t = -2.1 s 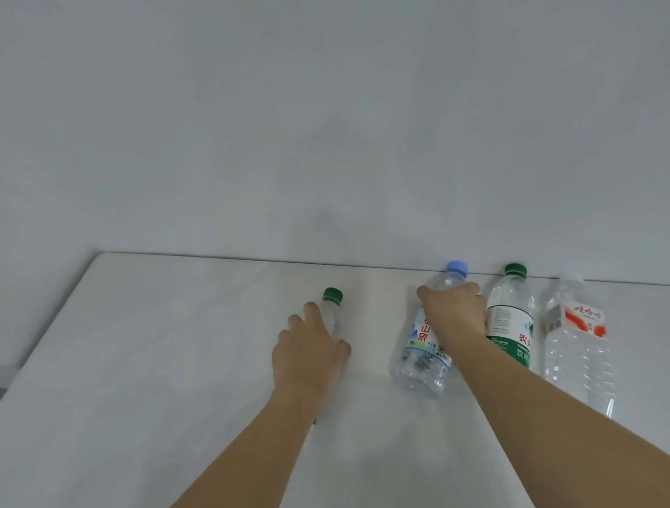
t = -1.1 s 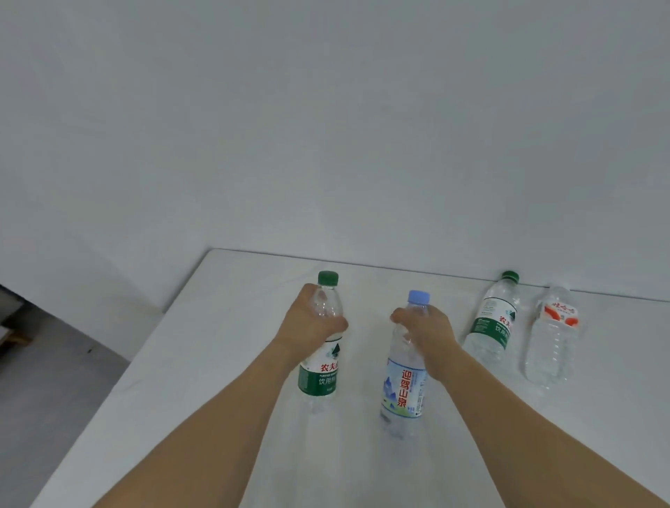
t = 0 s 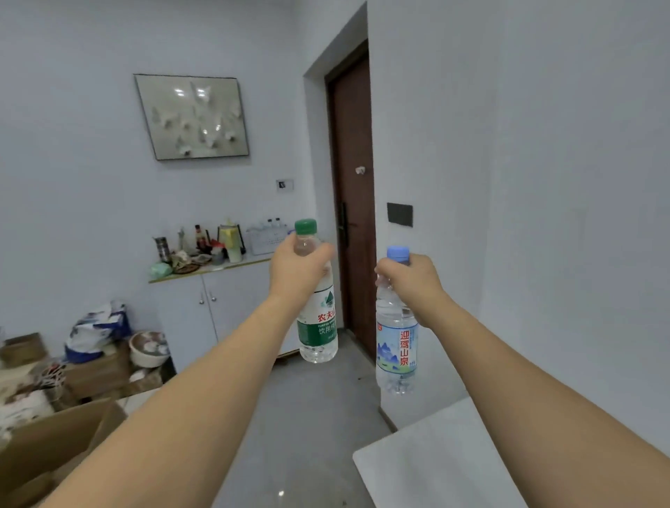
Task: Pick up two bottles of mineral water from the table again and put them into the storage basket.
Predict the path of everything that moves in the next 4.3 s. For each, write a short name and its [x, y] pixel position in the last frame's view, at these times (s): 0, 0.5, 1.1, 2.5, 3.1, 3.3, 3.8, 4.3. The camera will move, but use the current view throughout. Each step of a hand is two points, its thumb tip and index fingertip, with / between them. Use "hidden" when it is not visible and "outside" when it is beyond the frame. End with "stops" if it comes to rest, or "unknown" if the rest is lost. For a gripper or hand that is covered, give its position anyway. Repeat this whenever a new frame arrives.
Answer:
green-capped water bottle with green and white label: [315, 296] [215, 287] [217, 259] [207, 215] [234, 201] [238, 201] [242, 196] [253, 210]
blue-capped water bottle with blue label: [397, 325] [304, 299] [289, 277] [246, 228] [259, 209] [261, 208] [260, 202] [262, 213]
left hand: [332, 246]/[323, 245] [246, 246]/[241, 246] [240, 231]/[236, 230] [218, 203]/[217, 206] [238, 192]/[237, 194] [242, 193]/[242, 195] [246, 188]/[246, 190] [255, 207]/[253, 208]
right hand: [380, 269]/[381, 277] [295, 250]/[298, 256] [283, 240]/[285, 244] [246, 209]/[247, 212] [260, 194]/[262, 197] [263, 194]/[265, 197] [262, 189]/[266, 189] [260, 203]/[262, 203]

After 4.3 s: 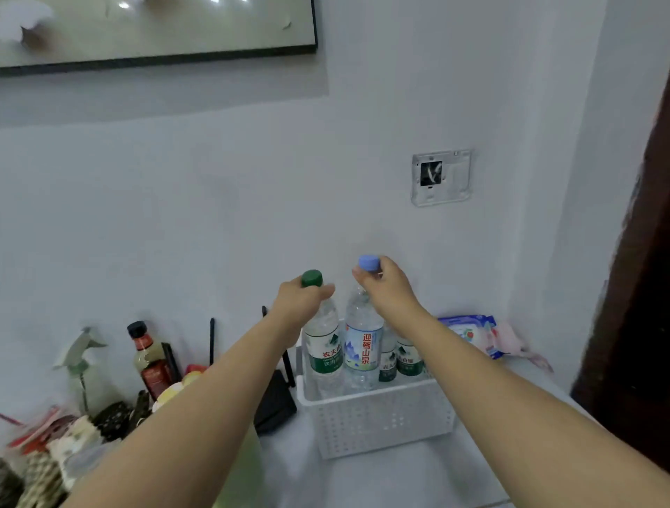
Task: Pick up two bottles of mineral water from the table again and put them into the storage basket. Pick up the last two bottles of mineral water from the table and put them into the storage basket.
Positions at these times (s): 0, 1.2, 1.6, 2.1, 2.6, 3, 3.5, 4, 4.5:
green-capped water bottle with green and white label: [322, 335] [322, 375] [322, 375] hidden hidden hidden hidden hidden hidden
blue-capped water bottle with blue label: [364, 327] [359, 372] [359, 372] [359, 372] hidden hidden hidden hidden hidden
left hand: [333, 284]/[323, 283] [338, 310]/[328, 296] [418, 300]/[414, 281] outside unknown
right hand: [354, 267]/[362, 262] [374, 329]/[380, 311] [494, 333]/[513, 307] unknown

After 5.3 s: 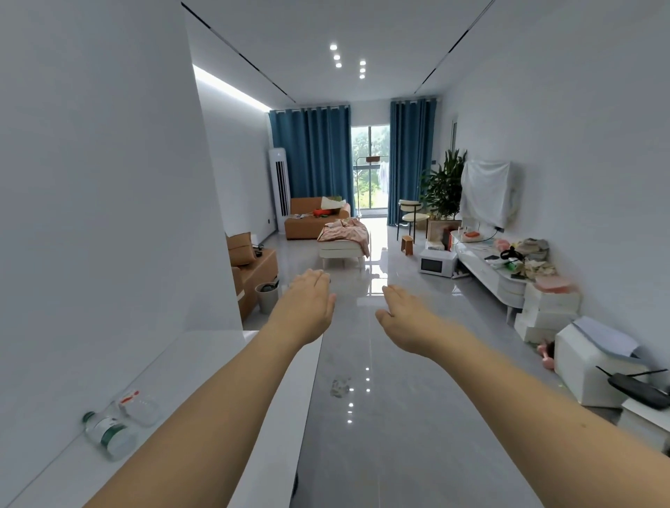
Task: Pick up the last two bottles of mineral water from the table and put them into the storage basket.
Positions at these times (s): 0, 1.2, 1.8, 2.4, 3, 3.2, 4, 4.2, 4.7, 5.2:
green-capped water bottle with green and white label: [109, 435] [109, 435] [109, 435] [109, 435] [110, 433] [110, 433] [110, 433] [107, 425] [108, 363] [99, 316]
white-capped water bottle with red and white label: [139, 407] [139, 407] [139, 407] [139, 407] [141, 416] [141, 417] [137, 418] [146, 412] [144, 346] [137, 300]
left hand: [332, 293]/[327, 275] [291, 234]/[286, 230] [141, 295]/[117, 293] [100, 360]/[81, 371] [118, 415]/[86, 438] [117, 416]/[88, 437] [118, 415]/[91, 436] [119, 413]/[99, 425] [104, 346]/[82, 357] [69, 285]/[49, 297]
right hand: [379, 307]/[385, 283] [316, 239]/[317, 236] [188, 281]/[177, 273] [161, 326]/[157, 325] [109, 400]/[122, 404] [110, 398]/[119, 406] [110, 395]/[115, 406] [126, 389]/[129, 397] [117, 329]/[120, 332] [97, 280]/[101, 284]

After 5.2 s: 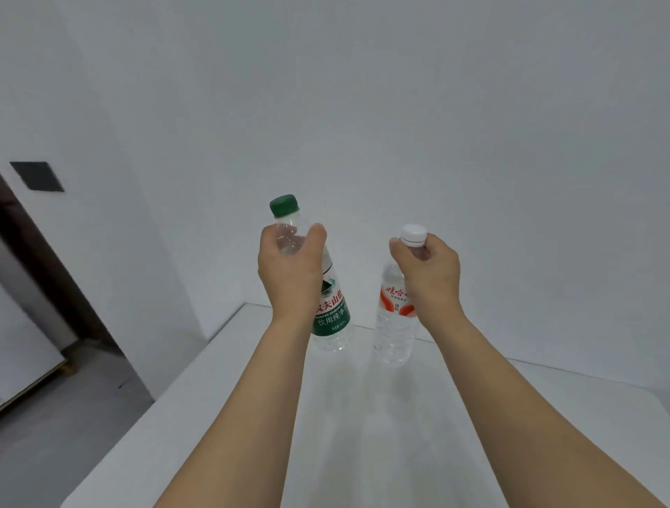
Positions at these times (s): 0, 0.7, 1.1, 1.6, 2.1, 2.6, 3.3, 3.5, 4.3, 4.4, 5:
green-capped water bottle with green and white label: [316, 281] outside outside outside outside outside outside outside outside outside outside
white-capped water bottle with red and white label: [400, 300] outside outside outside outside outside outside outside outside outside outside
left hand: [319, 227]/[301, 227] outside outside outside outside outside outside outside outside outside outside
right hand: [394, 239]/[398, 247] outside outside outside outside outside outside outside outside outside outside

